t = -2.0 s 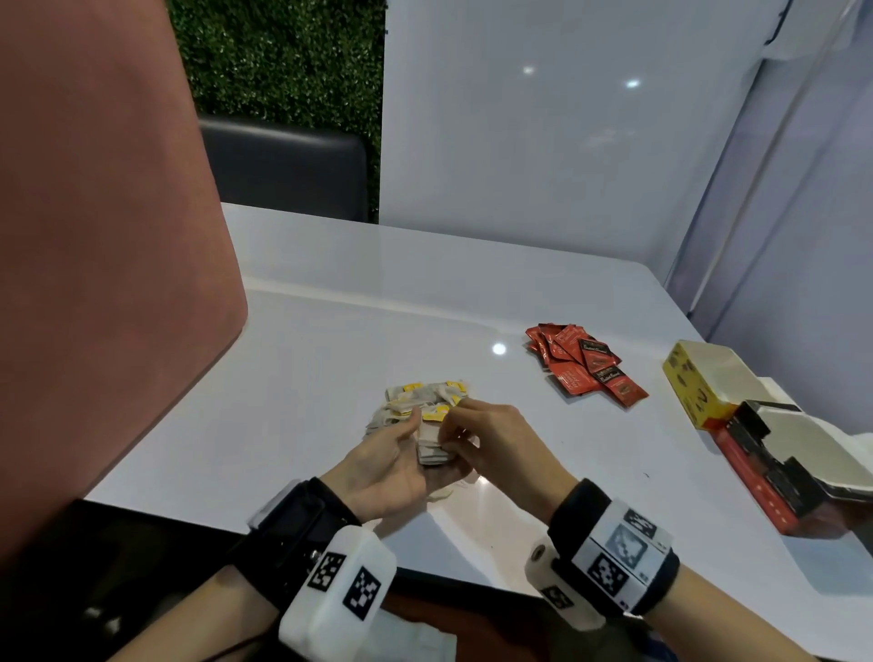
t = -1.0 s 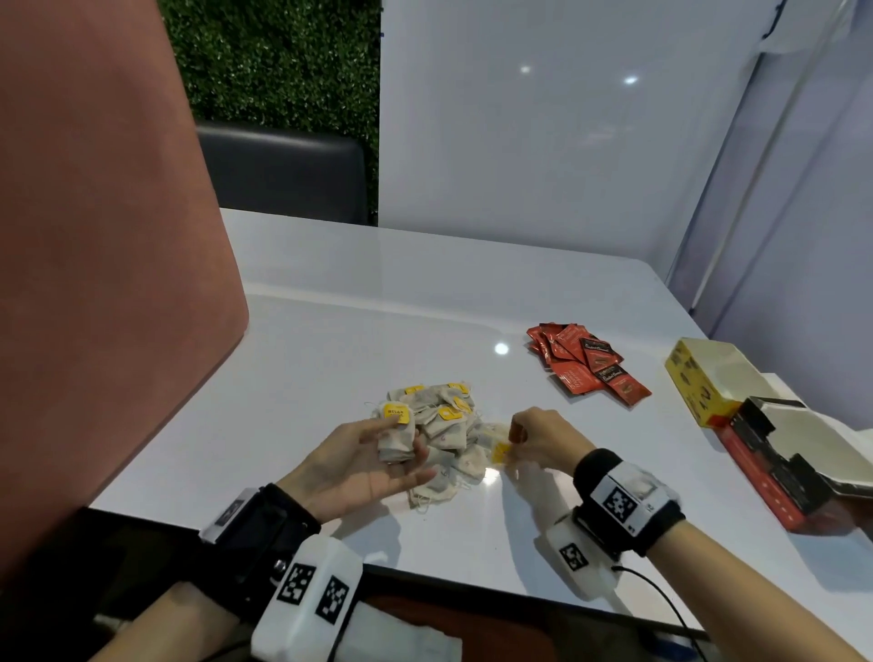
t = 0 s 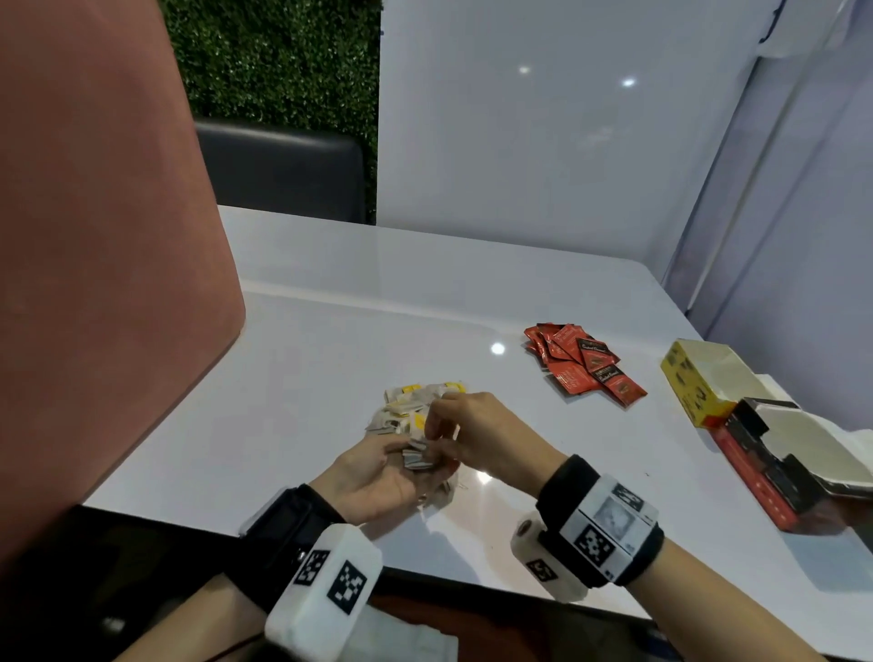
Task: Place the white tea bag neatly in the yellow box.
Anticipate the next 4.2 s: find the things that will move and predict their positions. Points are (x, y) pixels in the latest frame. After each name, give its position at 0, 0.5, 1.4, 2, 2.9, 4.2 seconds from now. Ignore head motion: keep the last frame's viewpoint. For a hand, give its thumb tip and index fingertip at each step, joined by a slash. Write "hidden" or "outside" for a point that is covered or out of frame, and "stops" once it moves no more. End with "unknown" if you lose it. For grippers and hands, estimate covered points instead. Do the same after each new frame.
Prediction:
yellow cardboard box: (709, 381) (709, 381) (709, 381) (709, 381) (709, 381) (689, 366)
stack of white tea bags: (420, 446) (421, 443) (416, 382) (405, 404) (429, 453) (371, 401)
left hand: (429, 440)/(454, 432) (418, 443)/(454, 420) (433, 380)/(452, 382) (420, 408)/(439, 397) (428, 433)/(455, 433) (385, 411)/(397, 416)
right hand: (429, 442)/(432, 439) (430, 441)/(431, 438) (430, 452)/(427, 403) (464, 432)/(443, 407) (429, 412)/(435, 409) (678, 358)/(674, 359)

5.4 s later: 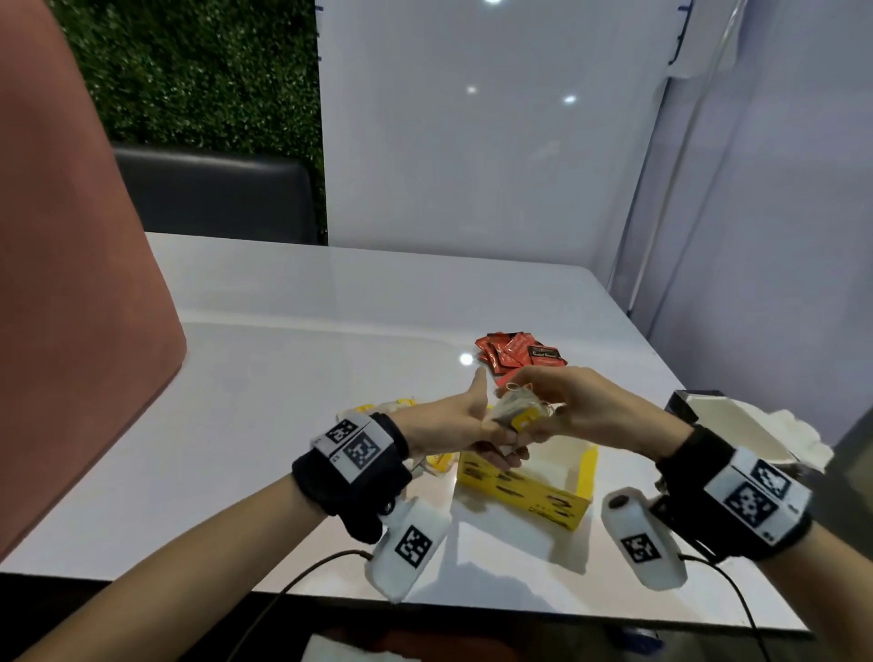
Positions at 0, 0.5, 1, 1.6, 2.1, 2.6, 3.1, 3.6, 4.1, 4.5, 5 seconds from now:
yellow cardboard box: (532, 480) (532, 480) (522, 469) (522, 459) stops
stack of white tea bags: (518, 411) (526, 425) (496, 446) (480, 446) (495, 445) (491, 447) (487, 448) stops
stack of white tea bags: hidden hidden hidden hidden hidden hidden hidden (333, 411) (338, 441) (330, 449) (292, 455)
left hand: (520, 431)/(487, 364) (482, 410)/(466, 377) (456, 424)/(460, 424) (458, 427)/(455, 401) (461, 414)/(446, 393) (340, 436)/(346, 419) (317, 417)/(319, 412) (330, 374)/(362, 391) (340, 455)/(365, 429) (327, 399)/(359, 430) (314, 435)/(334, 429)
right hand: (517, 436)/(497, 395) (530, 429)/(513, 412) (501, 455)/(479, 447) (501, 460)/(489, 425) (511, 449)/(496, 436) (412, 430)/(396, 417) (369, 416)/(347, 411) (333, 396)/(344, 403) (344, 435)/(341, 421) (340, 443)/(336, 442) (391, 454)/(379, 431)

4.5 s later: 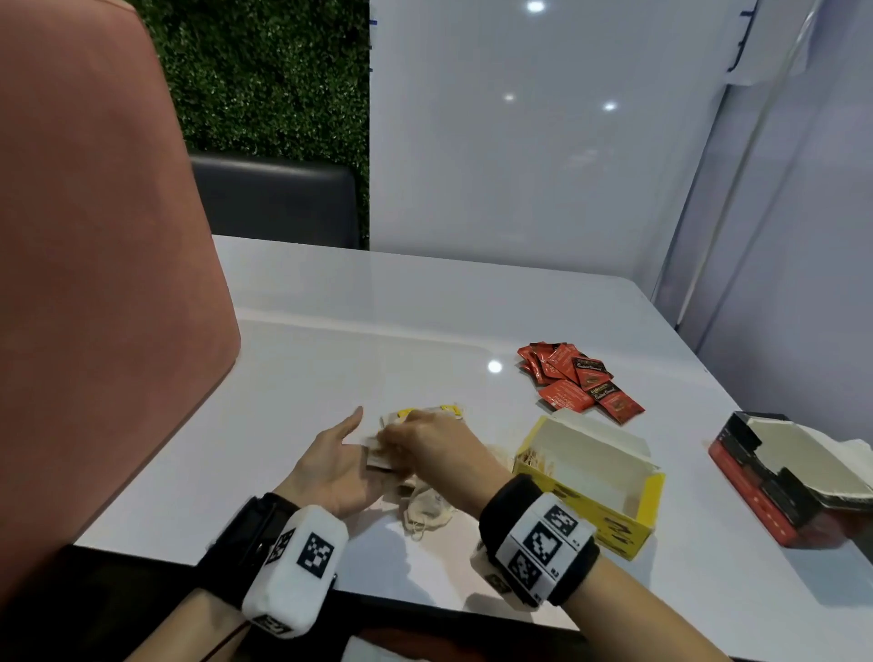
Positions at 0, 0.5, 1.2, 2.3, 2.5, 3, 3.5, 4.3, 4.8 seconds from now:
stack of white tea bags: (382, 452) (344, 455) (371, 443) (371, 475) (378, 466) (388, 468) (384, 477) (393, 467) (396, 465)
left hand: (381, 402)/(411, 435) (368, 437)/(384, 431) (387, 393)/(407, 411) (421, 474)/(436, 465) (422, 456)/(435, 450) (424, 461)/(439, 448) (419, 442)/(439, 440) (388, 423)/(430, 430) (389, 419)/(439, 432)
right hand: (392, 447)/(387, 445) (437, 460)/(425, 436) (415, 434)/(410, 427) (447, 410)/(445, 400) (467, 401)/(450, 393) (429, 455)/(409, 430) (443, 437)/(435, 407) (407, 460)/(406, 454) (405, 453)/(412, 453)

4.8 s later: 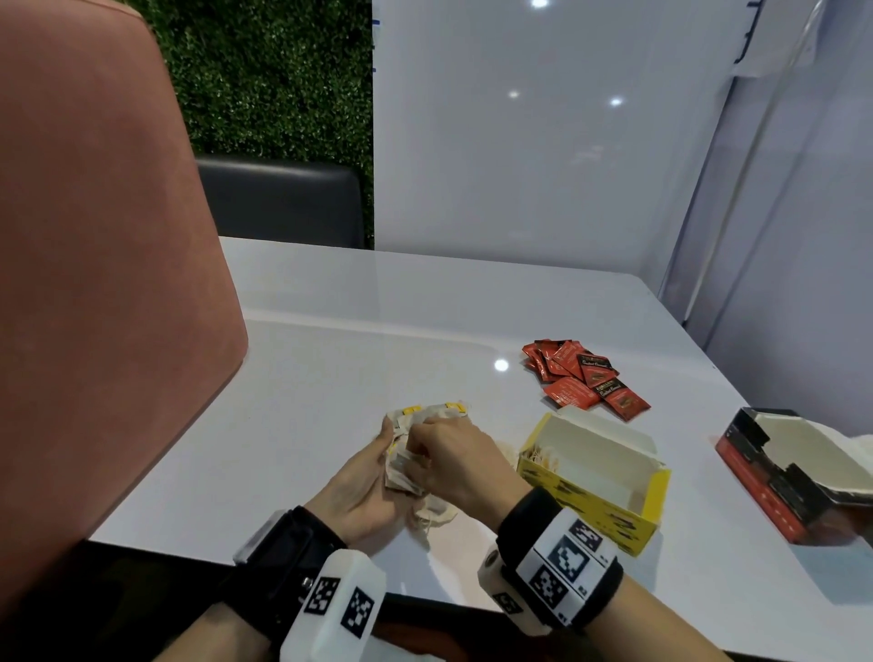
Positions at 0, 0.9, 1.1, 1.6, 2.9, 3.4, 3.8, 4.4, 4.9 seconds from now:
stack of white tea bags: (401, 461) (405, 457) (403, 462) (413, 462) (609, 430) (563, 464) (565, 472) (574, 482) (574, 482)
left hand: (394, 416)/(443, 429) (403, 415)/(446, 431) (421, 420)/(448, 429) (416, 410)/(456, 424) (539, 458)/(547, 400) (529, 485)/(515, 410) (526, 494)/(524, 457) (441, 431)/(450, 420) (423, 449)/(423, 435)
right hand: (410, 450)/(417, 449) (424, 471)/(423, 460) (418, 461)/(413, 452) (423, 457)/(426, 454) (609, 426)/(587, 411) (564, 473)/(545, 463) (582, 487)/(572, 483) (598, 456)/(580, 433) (449, 431)/(446, 413)

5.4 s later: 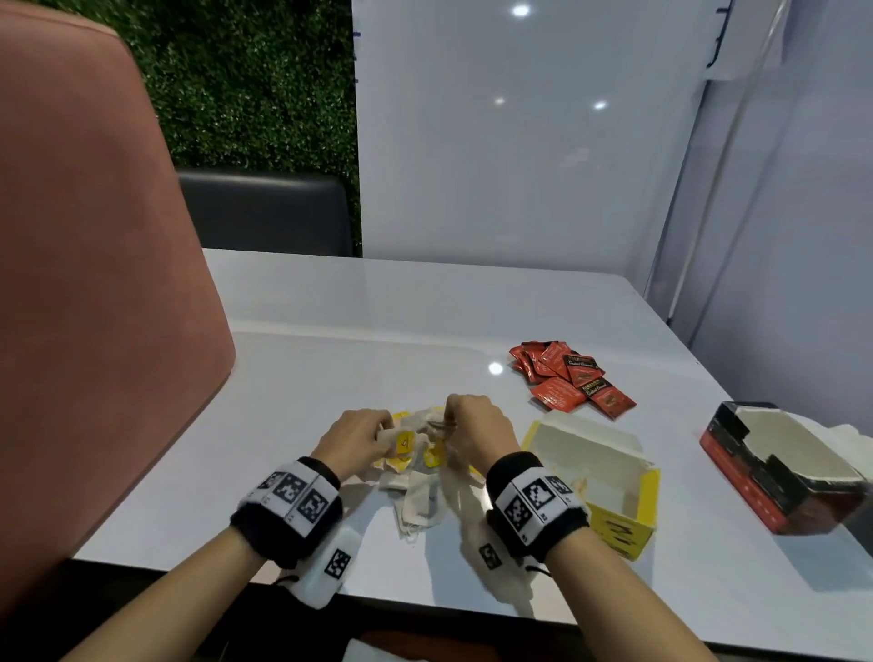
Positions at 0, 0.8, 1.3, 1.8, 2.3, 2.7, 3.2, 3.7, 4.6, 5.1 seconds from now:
stack of white tea bags: (397, 442) (391, 435) (399, 445) (396, 451) (405, 454) (404, 452) (403, 449) (403, 450) (409, 457) (407, 464)
left hand: (391, 445)/(389, 438) (404, 449)/(429, 435) (377, 401)/(439, 420) (397, 425)/(418, 425) (396, 419)/(434, 422) (392, 415)/(429, 421) (400, 418)/(437, 427) (394, 409)/(440, 429) (406, 425)/(442, 430) (406, 443)/(432, 436)
right hand: (454, 422)/(449, 416) (428, 428)/(430, 420) (414, 425)/(416, 429) (411, 449)/(399, 425) (418, 430)/(420, 425) (410, 434)/(415, 430) (422, 446)/(415, 437) (415, 445)/(414, 441) (426, 452)/(421, 442) (438, 418)/(444, 419)

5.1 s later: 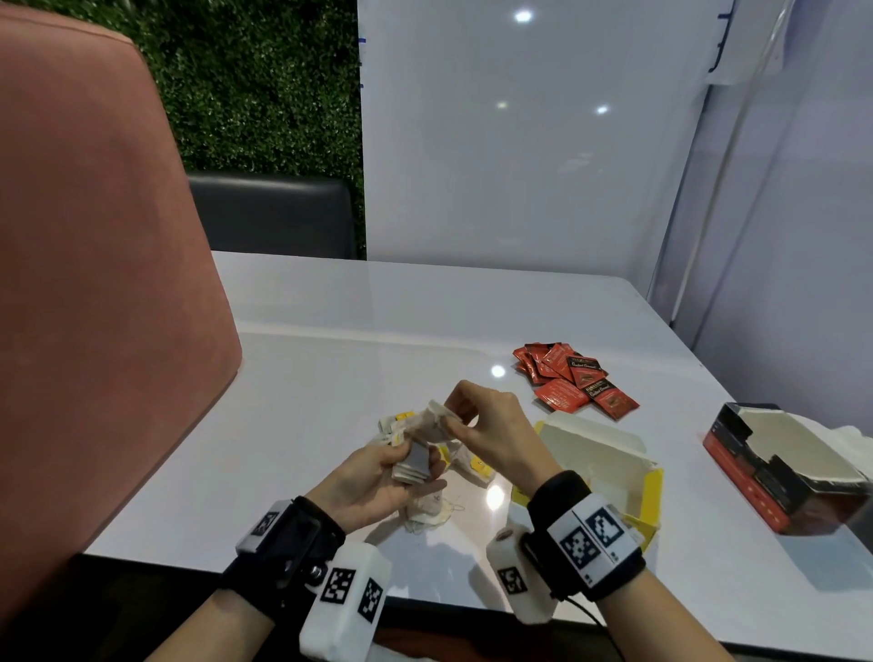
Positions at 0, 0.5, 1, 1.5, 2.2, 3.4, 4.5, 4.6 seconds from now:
stack of white tea bags: (412, 463) (414, 466) (418, 464) (415, 456) (421, 461) (564, 449) (562, 453) (557, 453)
left hand: (412, 442)/(437, 434) (419, 460)/(440, 454) (420, 445)/(444, 438) (410, 419)/(448, 423) (436, 463)/(453, 439) (539, 471)/(532, 398) (530, 489)/(514, 398) (528, 490)/(522, 401)
right hand: (444, 417)/(449, 418) (466, 391)/(466, 393) (432, 439)/(430, 429) (428, 452)/(425, 440) (435, 429)/(434, 423) (572, 432)/(554, 431) (582, 438)/(573, 446) (576, 453)/(567, 455)

